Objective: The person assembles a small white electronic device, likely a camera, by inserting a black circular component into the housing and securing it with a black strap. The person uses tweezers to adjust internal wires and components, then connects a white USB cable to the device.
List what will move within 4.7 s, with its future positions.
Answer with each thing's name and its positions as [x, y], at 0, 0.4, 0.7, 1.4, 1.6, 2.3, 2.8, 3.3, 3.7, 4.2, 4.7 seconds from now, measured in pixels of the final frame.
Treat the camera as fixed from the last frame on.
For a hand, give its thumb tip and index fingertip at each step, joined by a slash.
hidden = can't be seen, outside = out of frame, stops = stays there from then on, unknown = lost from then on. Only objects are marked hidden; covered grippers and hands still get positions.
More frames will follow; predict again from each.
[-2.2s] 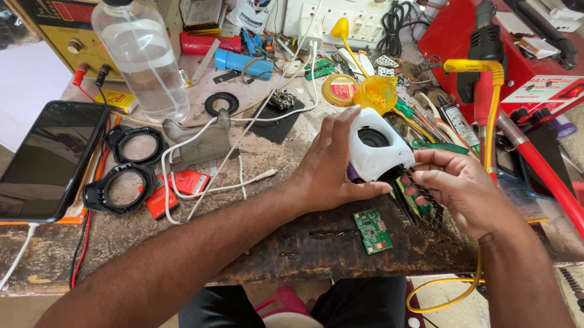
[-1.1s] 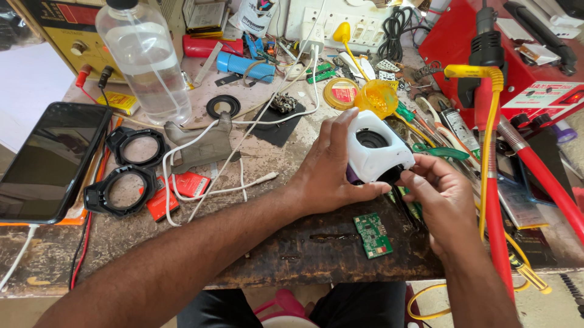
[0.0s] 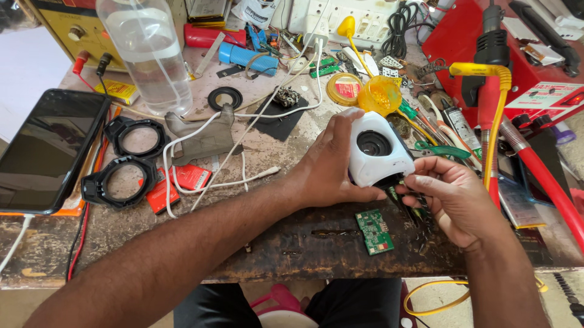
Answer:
white and black speaker housing: [379, 152] [377, 150] [376, 148] [376, 147] [376, 148] [376, 146] [377, 143] [376, 142] [375, 143] [368, 134] [373, 138]
black braided strap: [423, 215] [419, 214] [408, 209] [395, 196] [393, 199] [386, 205] [401, 192] [400, 198] [400, 194] [401, 190] [401, 187]
left hand: [378, 198]/[358, 111] [380, 196]/[356, 111] [381, 193]/[350, 109] [379, 191]/[347, 108] [379, 190]/[348, 108] [377, 184]/[345, 107] [382, 181]/[345, 106] [394, 191]/[348, 103] [395, 194]/[353, 102] [389, 173]/[338, 93] [380, 167]/[349, 92]
right hand: [414, 175]/[412, 168] [413, 173]/[413, 169] [408, 176]/[411, 165] [402, 170]/[407, 161] [402, 168]/[406, 160] [396, 159]/[404, 152] [418, 159]/[406, 150] [409, 161]/[414, 155] [398, 169]/[411, 158] [388, 155]/[404, 143] [410, 155]/[407, 149]

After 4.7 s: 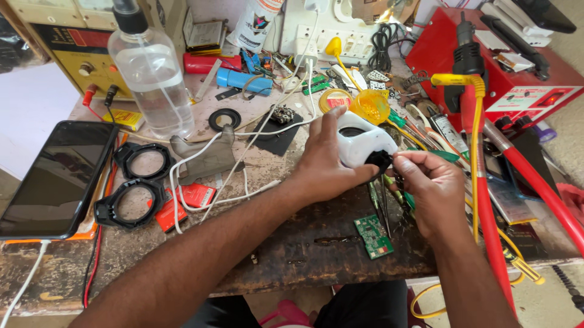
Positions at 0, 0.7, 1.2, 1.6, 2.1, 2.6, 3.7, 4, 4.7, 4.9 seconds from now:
white and black speaker housing: [364, 146] [353, 148] [353, 150] [352, 150] [358, 148] [357, 145] [349, 143] stops
black braided strap: [394, 190] [391, 203] [400, 208] [398, 197] [397, 192] [397, 192] [392, 183] [389, 175] stops
black metal tweezers: hidden hidden hidden hidden hidden hidden hidden hidden [420, 150] [428, 139]
left hand: [373, 173]/[339, 106] [368, 177]/[343, 105] [366, 175]/[346, 107] [365, 166]/[343, 108] [373, 168]/[359, 131] [366, 172]/[352, 131] [362, 160]/[354, 125] stops
right hand: [400, 160]/[396, 154] [379, 176]/[377, 164] [382, 173]/[403, 167] [385, 169]/[402, 161] [388, 166]/[405, 160] [393, 165]/[417, 156] [399, 201]/[393, 193] [403, 170]/[403, 164] [425, 166]/[429, 145] [424, 163]/[432, 136]

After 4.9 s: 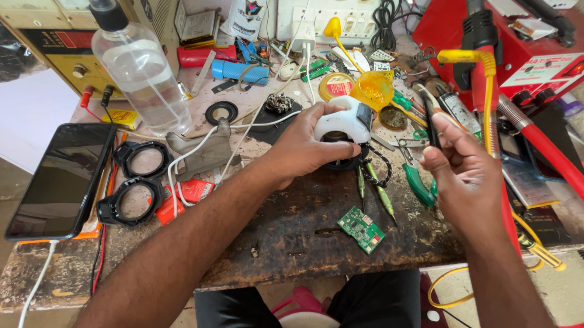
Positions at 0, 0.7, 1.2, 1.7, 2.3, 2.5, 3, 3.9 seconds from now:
black metal tweezers: [431, 123] [424, 135] [423, 128] [423, 122] [427, 114] [431, 120] [432, 132] [446, 140]
right hand: [426, 149]/[435, 120] [419, 134]/[422, 128] [412, 127]/[416, 122] [412, 122]/[417, 116] [399, 123]/[410, 110] [402, 128]/[418, 114] [399, 138]/[416, 131] [398, 144]/[434, 136]

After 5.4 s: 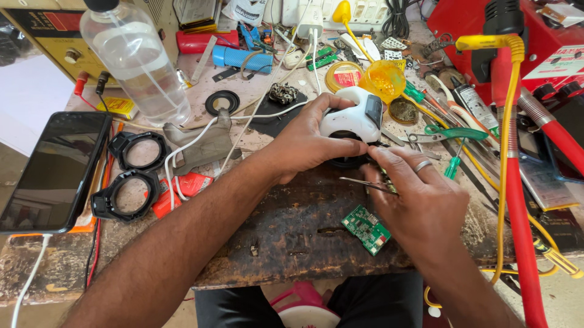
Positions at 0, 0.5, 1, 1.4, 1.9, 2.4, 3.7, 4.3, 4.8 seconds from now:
black braided strap: hidden [377, 157] [375, 156] [373, 170] [373, 175] [374, 174] [375, 173] [377, 173] [370, 177]
black metal tweezers: [370, 184] [403, 168] [405, 167] [381, 175] [384, 168] [391, 158] [413, 145] [412, 120] [410, 131]
left hand: [362, 150]/[353, 108] [361, 148]/[351, 110] [360, 145]/[354, 111] stops
right hand: [368, 165]/[376, 144] [389, 152]/[386, 137] [390, 148]/[387, 137] [386, 151]/[381, 136] [384, 147]/[381, 134] [386, 146]/[382, 130] [389, 144]/[390, 134] [387, 142]/[386, 133] [385, 145]/[383, 135]

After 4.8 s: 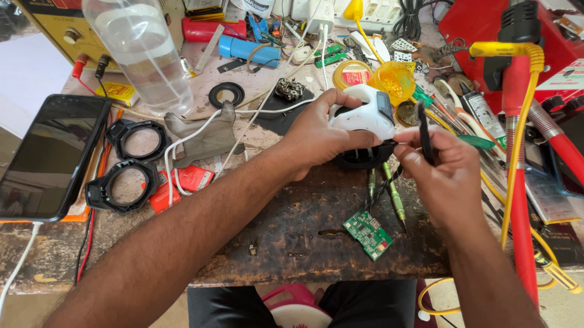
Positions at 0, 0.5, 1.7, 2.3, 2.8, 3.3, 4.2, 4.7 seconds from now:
white and black speaker housing: [364, 123] [365, 124] [370, 125] [373, 127] [379, 129] [385, 137] [356, 64] [354, 61]
black braided strap: [388, 180] [390, 182] [425, 191] [436, 211] [436, 211] [436, 211] [370, 155] [376, 139]
black metal tweezers: [425, 135] [421, 165] [409, 165] [423, 164] hidden hidden [407, 187] [407, 187]
left hand: [374, 142]/[360, 107] [375, 142]/[360, 108] [389, 159]/[363, 109] [396, 151]/[365, 110] [397, 172]/[375, 113] [366, 186]/[361, 96] [319, 93]/[321, 31] [282, 97]/[329, 29]
right hand: [398, 148]/[396, 138] [391, 155]/[398, 140] [394, 170]/[407, 152] [419, 172]/[429, 162] [391, 190]/[425, 98] [395, 185]/[400, 104] [386, 100]/[381, 26] [381, 71]/outside

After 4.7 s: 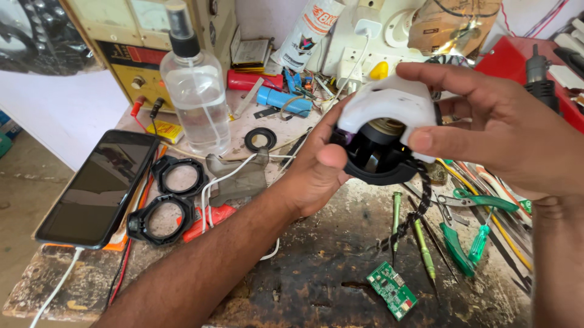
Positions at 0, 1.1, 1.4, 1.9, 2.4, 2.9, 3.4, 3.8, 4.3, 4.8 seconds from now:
white and black speaker housing: [385, 129] [378, 146] [382, 147] [382, 143] [383, 147] [381, 148] [380, 153] [396, 154] [403, 166] [403, 160]
black braided strap: [415, 214] [356, 223] [366, 228] [380, 220] [387, 225] [386, 226] [378, 236] [381, 236] hidden hidden
left hand: [325, 159]/[361, 97] [388, 198]/[355, 100] [388, 192]/[359, 99] [363, 169]/[354, 102] [359, 154]/[360, 113] [346, 142]/[357, 113] [367, 157]/[360, 115] [385, 227]/[373, 98] [388, 246]/[378, 103] [401, 245]/[371, 100]
right hand: [410, 141]/[398, 74] [415, 197]/[386, 98] [411, 186]/[384, 98] [415, 160]/[379, 96] [417, 153]/[377, 102] [409, 147]/[383, 107] [401, 170]/[370, 109] [418, 235]/[417, 98] [412, 261]/[426, 105] [428, 274]/[437, 148]

